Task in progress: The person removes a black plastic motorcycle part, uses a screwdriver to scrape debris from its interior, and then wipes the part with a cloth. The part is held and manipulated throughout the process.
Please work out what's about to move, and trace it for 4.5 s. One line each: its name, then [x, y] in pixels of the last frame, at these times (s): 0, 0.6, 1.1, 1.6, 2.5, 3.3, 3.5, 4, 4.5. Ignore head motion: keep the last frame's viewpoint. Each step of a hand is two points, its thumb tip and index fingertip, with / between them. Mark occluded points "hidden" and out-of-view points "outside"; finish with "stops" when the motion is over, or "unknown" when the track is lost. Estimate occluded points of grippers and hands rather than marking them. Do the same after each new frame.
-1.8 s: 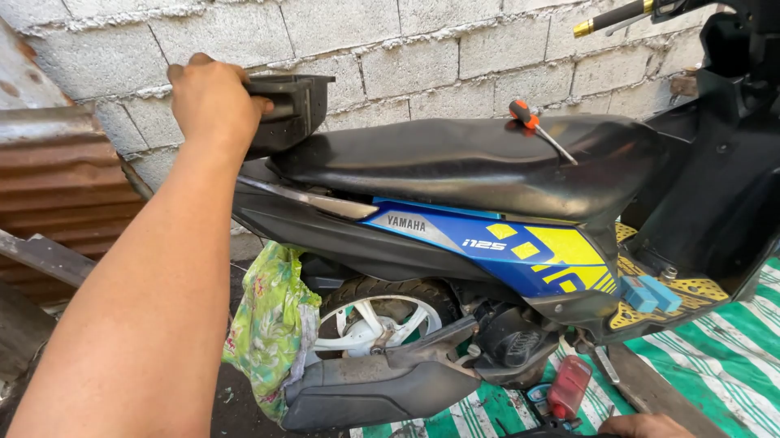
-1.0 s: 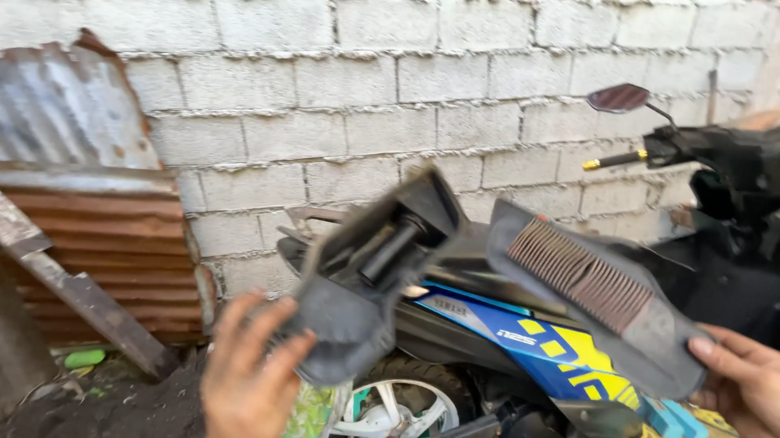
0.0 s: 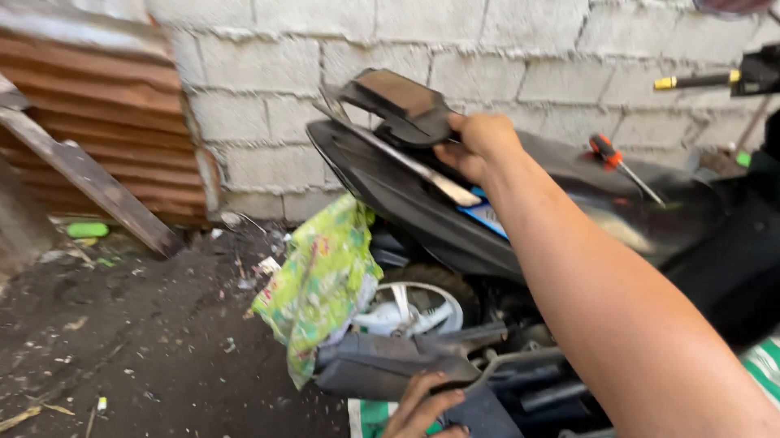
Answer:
black plastic air box cover: [524, 399] [563, 421] outside [586, 420] [513, 412] [650, 435] outside outside outside
pleated air filter in black frame: [400, 103] [428, 120] [428, 120] hidden hidden hidden hidden hidden hidden
left hand: [467, 431]/[468, 427] outside outside/[454, 394] outside/[502, 397] [513, 419]/[484, 371] outside/[606, 413] outside/[513, 412] outside [502, 430]/[490, 405]
right hand: [445, 119]/[455, 115] [539, 166]/[554, 146] outside outside outside outside outside outside outside

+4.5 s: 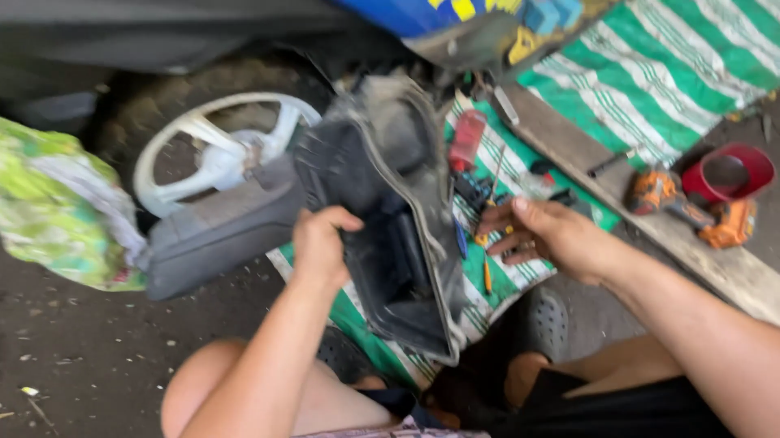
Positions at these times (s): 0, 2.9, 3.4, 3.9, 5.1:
black plastic air box cover: [384, 219] hidden hidden [328, 254] [396, 234]
right hand: [514, 199]/[484, 218] [574, 13]/[577, 16] [578, 138]/[575, 137] [504, 271]/[512, 270] [532, 245]/[546, 249]

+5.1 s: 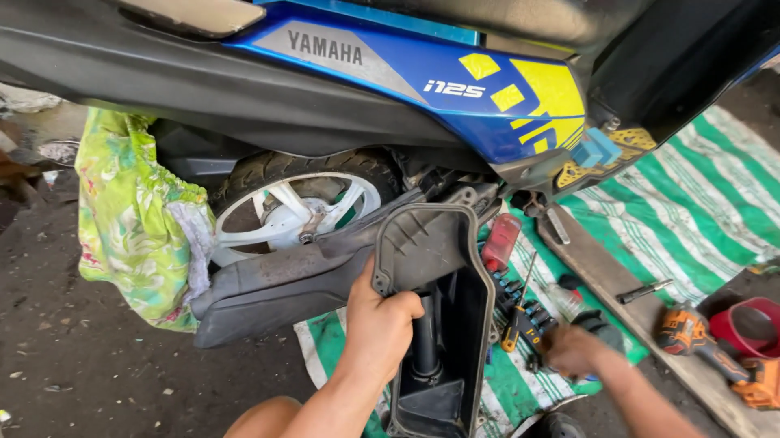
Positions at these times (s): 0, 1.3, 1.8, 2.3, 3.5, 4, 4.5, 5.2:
black plastic air box cover: [433, 316] [476, 283] [473, 274] [471, 280] [469, 285] [461, 280] [448, 273] [435, 268]
small orange and black screwdriver: hidden [566, 266] [557, 258] [553, 267] [544, 275] [533, 285] [526, 284] [512, 291]
left hand: [414, 304]/[415, 250] [448, 290]/[454, 228] [446, 293]/[460, 227] [444, 294]/[456, 230] [438, 289]/[446, 227] [428, 282]/[429, 218] [416, 275]/[415, 214] [406, 271]/[400, 208]
right hand: [540, 351]/[552, 358] [572, 288]/[563, 252] [564, 278]/[556, 245] [560, 286]/[550, 253] [548, 295]/[539, 264] [542, 303]/[529, 271] [534, 305]/[521, 275] [524, 309]/[509, 280]

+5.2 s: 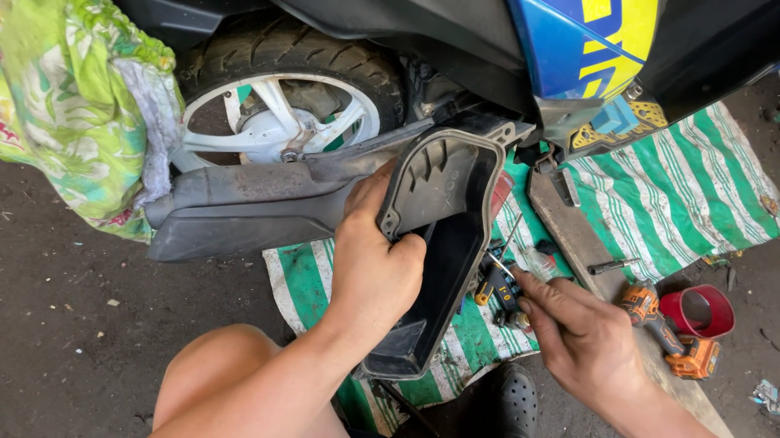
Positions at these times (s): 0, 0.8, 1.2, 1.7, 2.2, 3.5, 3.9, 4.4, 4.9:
black plastic air box cover: [439, 243] [446, 239] [448, 232] [431, 226] [428, 224] [441, 247] [452, 260] [454, 265] [465, 282]
small orange and black screwdriver: [512, 277] [524, 262] [522, 261] [507, 266] [509, 280] [546, 271] [552, 270] [556, 275] [562, 271]
left hand: [402, 241]/[407, 159] [407, 241]/[410, 157] [407, 238]/[413, 155] [396, 226]/[397, 156] [401, 228]/[393, 197] [413, 241]/[386, 224] [425, 258]/[399, 237] [429, 262]/[406, 240] [438, 272]/[426, 245]
right hand: [528, 304]/[518, 268] [528, 290]/[528, 254] [528, 291]/[528, 255] [520, 296]/[513, 260] [524, 308]/[515, 270] [552, 297]/[551, 259] [561, 294]/[560, 257] [565, 302]/[565, 265] [565, 294]/[567, 255]

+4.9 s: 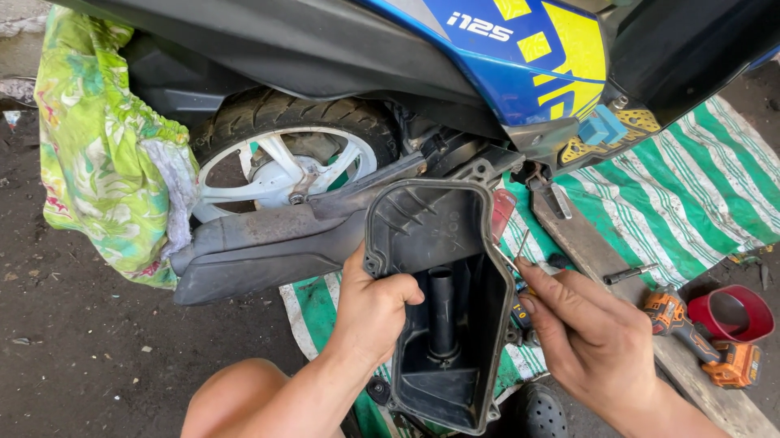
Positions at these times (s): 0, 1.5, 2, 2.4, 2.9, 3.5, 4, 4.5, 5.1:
black plastic air box cover: [441, 298] [436, 250] [433, 255] [435, 252] [430, 252] [418, 259] [413, 253] [418, 248] [413, 237]
small orange and black screwdriver: [522, 280] [530, 253] [534, 259] [530, 251] [514, 272] [499, 289] [495, 285] [495, 285] [510, 277]
left hand: [416, 291]/[403, 267] [396, 293]/[414, 219] [392, 293]/[405, 219] [393, 294]/[412, 220] [389, 294]/[408, 220] [381, 275]/[384, 198] [377, 272]/[378, 196] [377, 272]/[379, 192] [374, 267]/[378, 193]
right hand: [528, 301]/[523, 265] [535, 276]/[533, 241] [540, 283]/[539, 249] [535, 276]/[535, 241] [521, 292]/[515, 257] [518, 308]/[502, 278] [510, 310]/[497, 276] [508, 307]/[496, 275] [517, 299]/[508, 266]

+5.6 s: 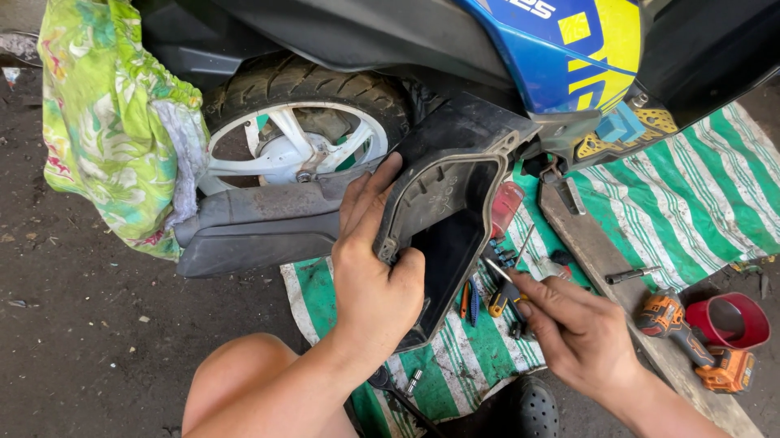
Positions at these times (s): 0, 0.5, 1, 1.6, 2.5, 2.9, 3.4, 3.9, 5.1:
black plastic air box cover: [445, 225] [445, 222] [440, 227] [433, 229] [394, 207] [405, 213] [411, 211] [410, 204] [522, 242]
small orange and black screwdriver: [511, 285] [518, 273] [510, 288] [520, 273] [492, 301] [504, 277] [486, 258] [491, 263] hidden
left hand: [400, 252]/[412, 173] [399, 252]/[410, 172] [398, 250]/[399, 167] [396, 242]/[396, 176] [371, 223]/[356, 203] [378, 227]/[372, 201] [381, 226]/[361, 151] [382, 226]/[359, 148] [517, 285]/[555, 282]
right hand: [525, 305]/[513, 273] [531, 295]/[518, 263] [526, 305]/[513, 273] [531, 296]/[519, 262] [506, 324]/[493, 292] [520, 298]/[509, 267] [503, 285]/[492, 252] [503, 286]/[492, 256] [616, 262]/[618, 251]

